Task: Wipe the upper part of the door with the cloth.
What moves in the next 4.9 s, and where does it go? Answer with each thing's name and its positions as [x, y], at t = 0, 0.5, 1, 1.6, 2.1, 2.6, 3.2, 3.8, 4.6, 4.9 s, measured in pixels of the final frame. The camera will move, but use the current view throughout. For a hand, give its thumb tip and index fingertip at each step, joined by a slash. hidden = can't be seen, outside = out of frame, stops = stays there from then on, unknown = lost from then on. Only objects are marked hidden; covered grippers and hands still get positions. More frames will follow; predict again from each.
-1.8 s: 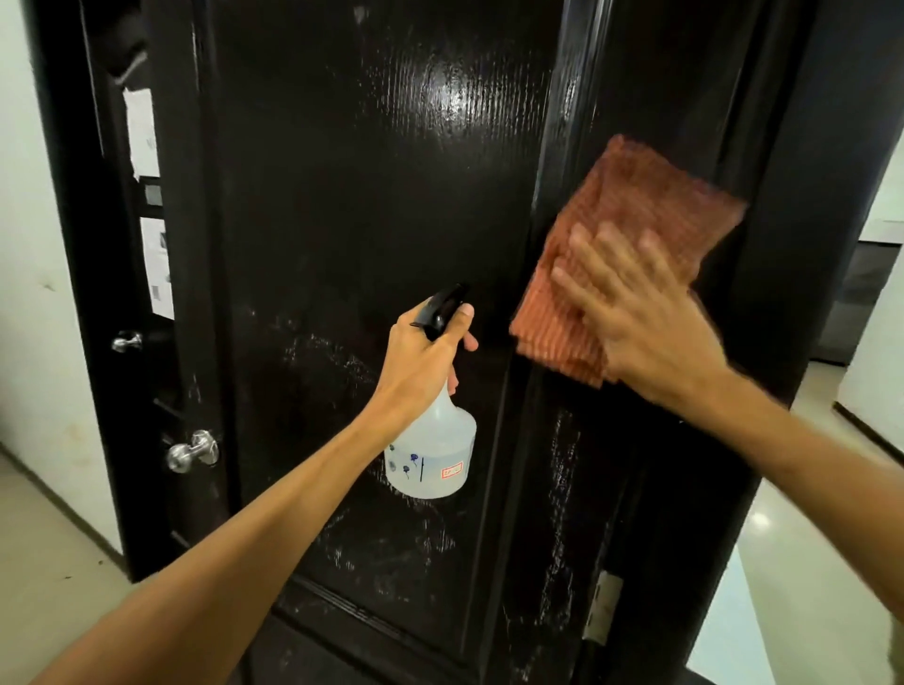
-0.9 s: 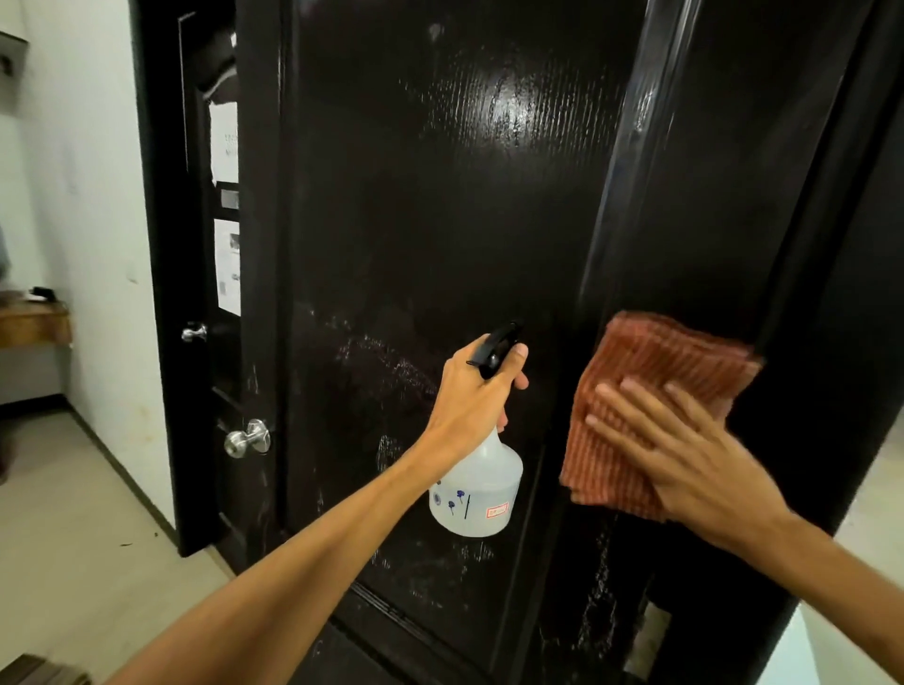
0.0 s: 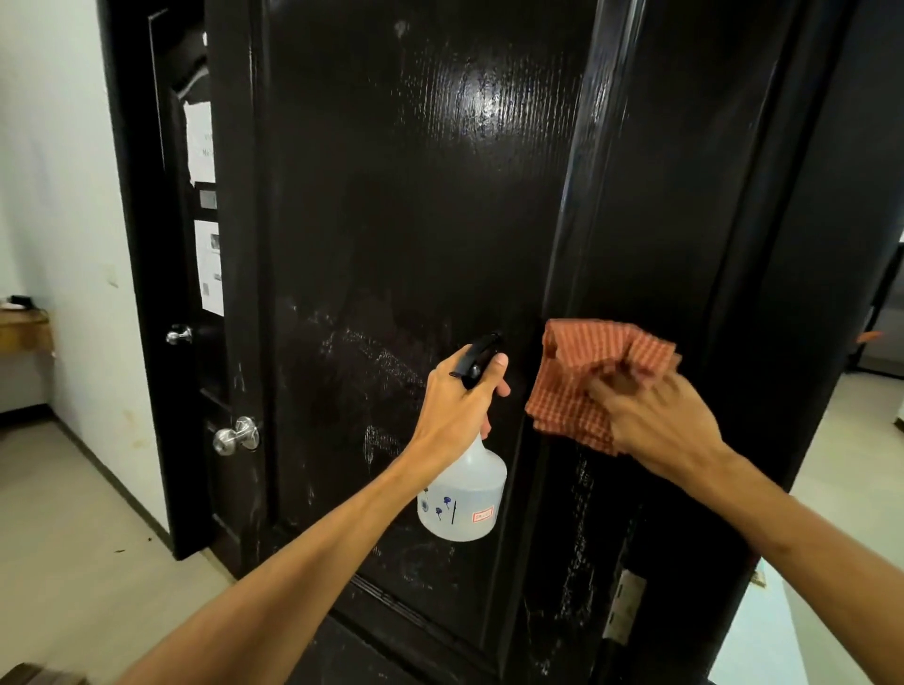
orange checkered cloth: [596, 381] [620, 324] [594, 418] [600, 411] [547, 383] [420, 380] [326, 361] [288, 268] [250, 200] [244, 265]
white spray bottle with black trigger: [463, 466] [464, 486] [474, 512] [476, 505] [425, 509] [306, 457] [216, 417] [184, 376] [143, 337] [142, 316]
left hand: [501, 354]/[505, 351] [497, 380]/[500, 381] [506, 411]/[505, 426] [511, 408]/[511, 420] [451, 415]/[452, 424] [334, 383]/[336, 394] [246, 350]/[250, 359] [206, 313]/[211, 323] [168, 282]/[175, 290] [162, 257]/[170, 265]
right hand: [619, 407]/[595, 369] [613, 361]/[607, 306] [577, 443]/[572, 396] [589, 438]/[582, 377] [534, 412]/[529, 351] [403, 407]/[387, 363] [315, 377]/[303, 340] [270, 291]/[265, 253] [247, 216]/[239, 188] [240, 282]/[231, 259]

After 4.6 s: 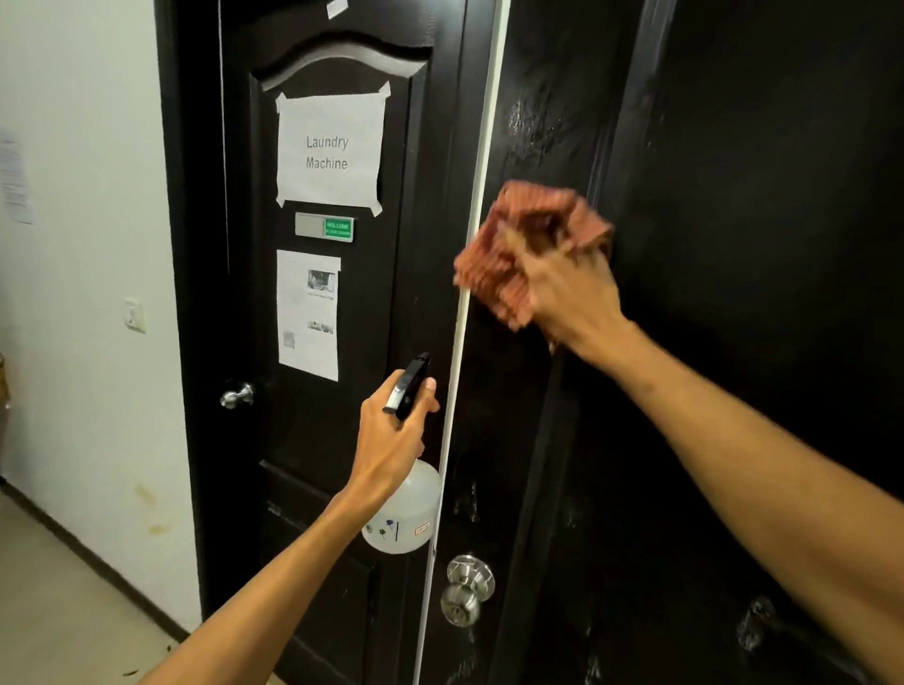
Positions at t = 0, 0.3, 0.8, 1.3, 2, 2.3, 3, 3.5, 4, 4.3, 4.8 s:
orange checkered cloth: [530, 250] [509, 346] [545, 466] [594, 499] [625, 542] [604, 577] [465, 518] [487, 498] [671, 463] [698, 583] [804, 558]
white spray bottle with black trigger: [403, 480] [415, 451] [452, 517] [481, 595] [496, 651] outside [412, 659] [409, 650] [518, 677] outside outside
left hand: [430, 384]/[432, 395] [441, 350]/[443, 360] [479, 410]/[482, 427] [508, 486]/[508, 506] [520, 536]/[520, 553] [496, 574]/[498, 580] [431, 549]/[432, 550] [436, 549]/[437, 553] [543, 566]/[544, 571] [619, 580]/[619, 591] [689, 609]/[687, 617]
right hand: [522, 275]/[510, 232] [508, 372]/[481, 335] [567, 489]/[536, 449] [621, 539]/[581, 494] [629, 600]/[582, 537] [602, 627]/[587, 549] [486, 551]/[461, 530] [501, 523]/[475, 502] [664, 495]/[643, 437] [724, 630]/[672, 558] [815, 600]/[770, 527]

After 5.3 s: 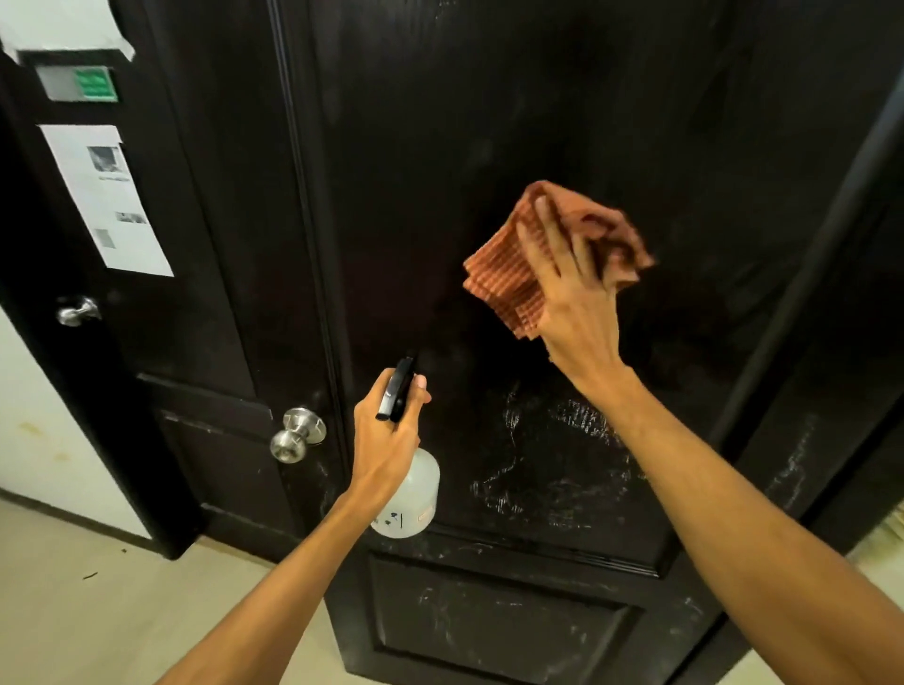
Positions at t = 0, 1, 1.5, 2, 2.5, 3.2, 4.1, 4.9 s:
orange checkered cloth: [554, 254] [651, 373] [660, 421] [723, 383] [814, 377] [797, 451] [781, 472] [658, 494]
white spray bottle with black trigger: [404, 470] [538, 509] [572, 527] [618, 528] [665, 537] [690, 581] [690, 587] [604, 591]
left hand: [419, 378]/[422, 388] [548, 411]/[551, 424] [587, 427]/[588, 441] [640, 432]/[637, 446] [688, 445]/[682, 455] [715, 491]/[708, 502] [705, 501]/[702, 515] [611, 505]/[611, 514]
right hand: [557, 290]/[533, 225] [632, 422]/[610, 363] [655, 456]/[638, 393] [708, 413]/[711, 353] [748, 397]/[802, 340] [765, 470]/[794, 420] [736, 487]/[764, 440] [657, 522]/[625, 472]

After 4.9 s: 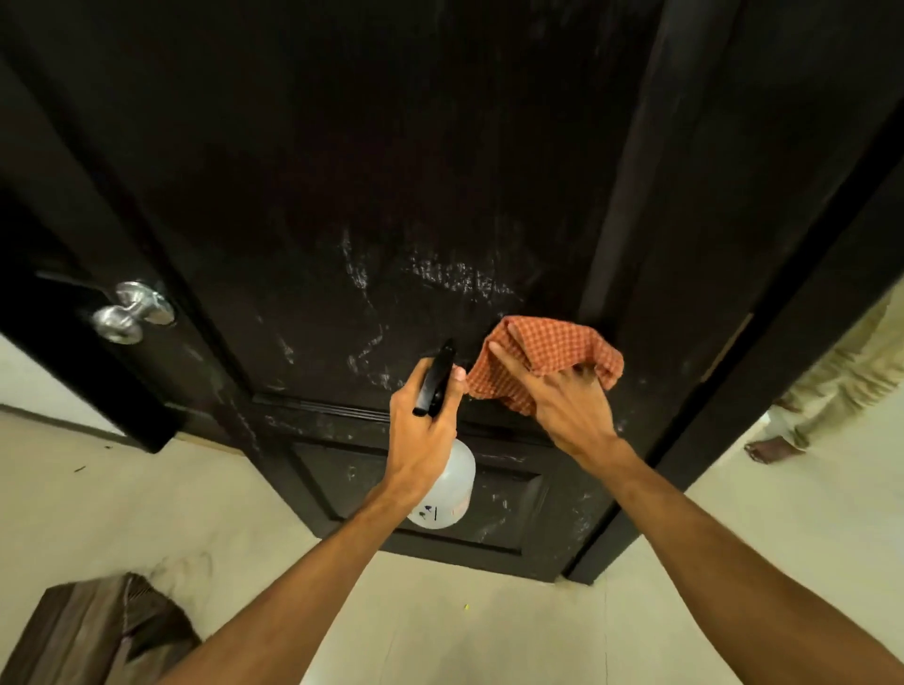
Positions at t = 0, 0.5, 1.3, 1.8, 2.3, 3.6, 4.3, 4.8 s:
orange checkered cloth: [545, 359] [450, 291] [299, 307] [250, 302] [353, 307] [414, 378] [349, 236] [323, 227]
white spray bottle with black trigger: [441, 459] [320, 457] [168, 447] [143, 464] [188, 473] [283, 490] [216, 444] [174, 390]
left hand: [459, 368]/[462, 378] [335, 368]/[341, 379] [180, 366]/[196, 375] [156, 391]/[168, 396] [200, 400]/[219, 409] [307, 425]/[320, 423] [228, 383]/[240, 386] [185, 314]/[210, 318]
right hand: [548, 390]/[504, 335] [450, 322]/[415, 262] [325, 343]/[255, 285] [268, 335]/[224, 289] [337, 351]/[309, 289] [393, 413]/[368, 358] [325, 264]/[317, 196] [270, 267]/[253, 197]

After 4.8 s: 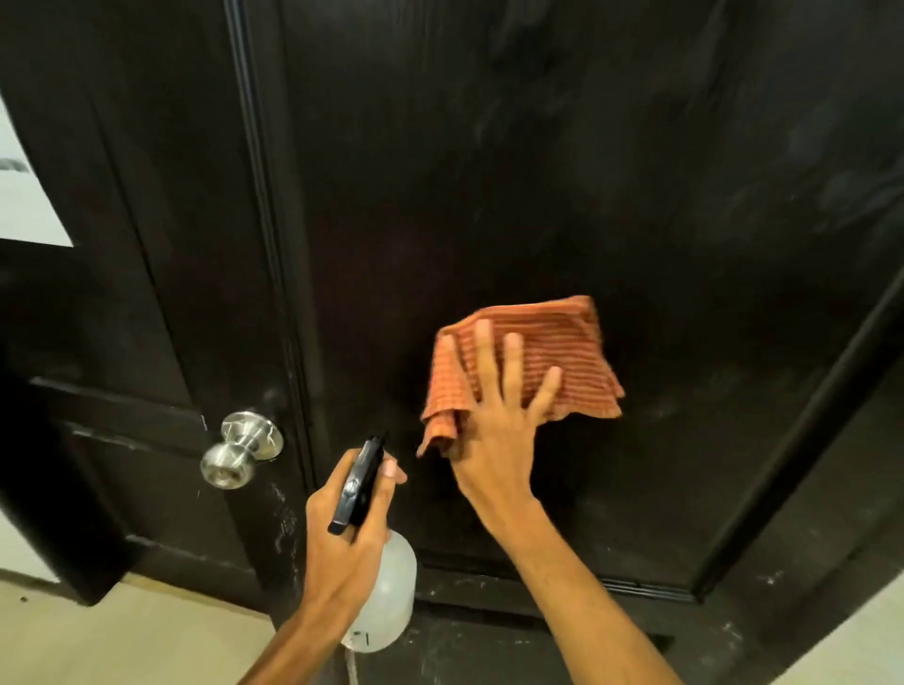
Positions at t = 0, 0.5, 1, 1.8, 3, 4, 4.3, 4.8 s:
orange checkered cloth: [520, 367] [456, 315] [319, 276] [222, 182] [574, 195] [786, 349] [758, 426] [609, 405]
white spray bottle with black trigger: [374, 568] [324, 524] [188, 505] [62, 469] [406, 402] [616, 530] [611, 625] [501, 654]
left hand: [394, 468]/[401, 468] [338, 404]/[350, 413] [185, 372]/[210, 394] [66, 331]/[85, 339] [431, 261]/[445, 268] [635, 406]/[640, 415] [636, 494]/[631, 516] [507, 534]/[522, 543]
right hand: [441, 403]/[454, 335] [447, 358]/[425, 274] [322, 318]/[278, 235] [206, 268]/[153, 161] [531, 230]/[523, 141] [723, 356]/[775, 290] [722, 431]/[769, 377] [546, 442]/[559, 389]

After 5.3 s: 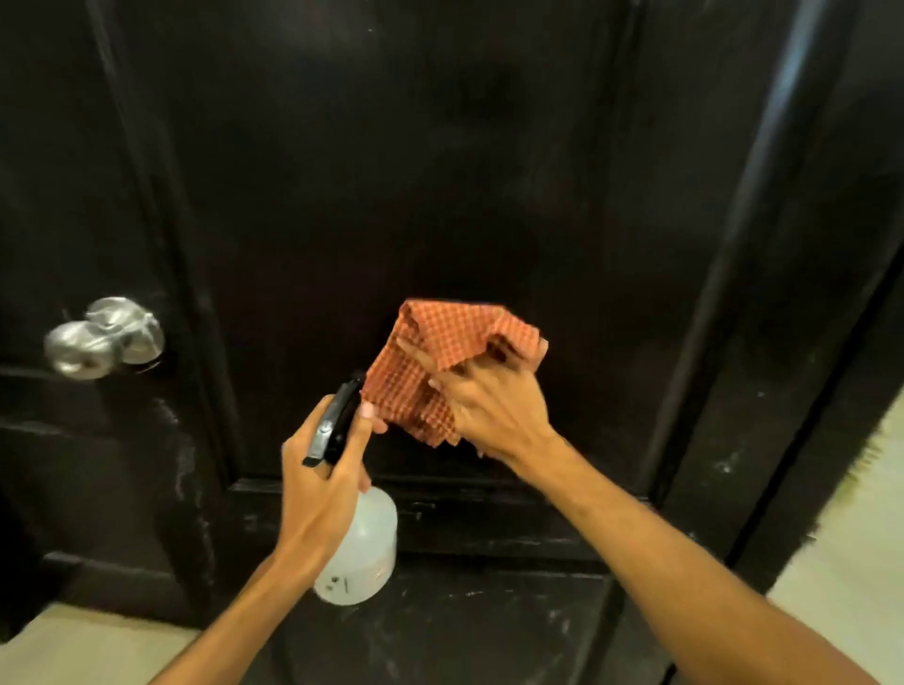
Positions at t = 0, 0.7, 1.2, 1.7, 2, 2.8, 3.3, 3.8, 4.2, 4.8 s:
orange checkered cloth: [449, 363] [717, 341] [816, 288] [807, 301] [766, 386] [700, 362] [563, 464] [494, 466] [415, 440] [276, 465]
white spray bottle with black trigger: [353, 517] [633, 433] [669, 435] [656, 463] [667, 503] [513, 597] [410, 630] [345, 638] [286, 609] [179, 630]
left hand: [363, 410]/[372, 405] [656, 319]/[666, 329] [698, 323]/[702, 335] [682, 358]/[680, 372] [692, 400]/[695, 415] [531, 495]/[537, 502] [425, 535]/[430, 541] [345, 545]/[355, 550] [291, 514]/[301, 520] [166, 535]/[180, 540]
right hand: [446, 381]/[416, 332] [673, 352]/[708, 281] [746, 303]/[778, 246] [743, 316]/[752, 295] [718, 403]/[729, 377] [651, 386]/[667, 327] [514, 461]/[531, 422] [469, 472]/[468, 431] [390, 447]/[386, 408] [249, 491]/[223, 449]

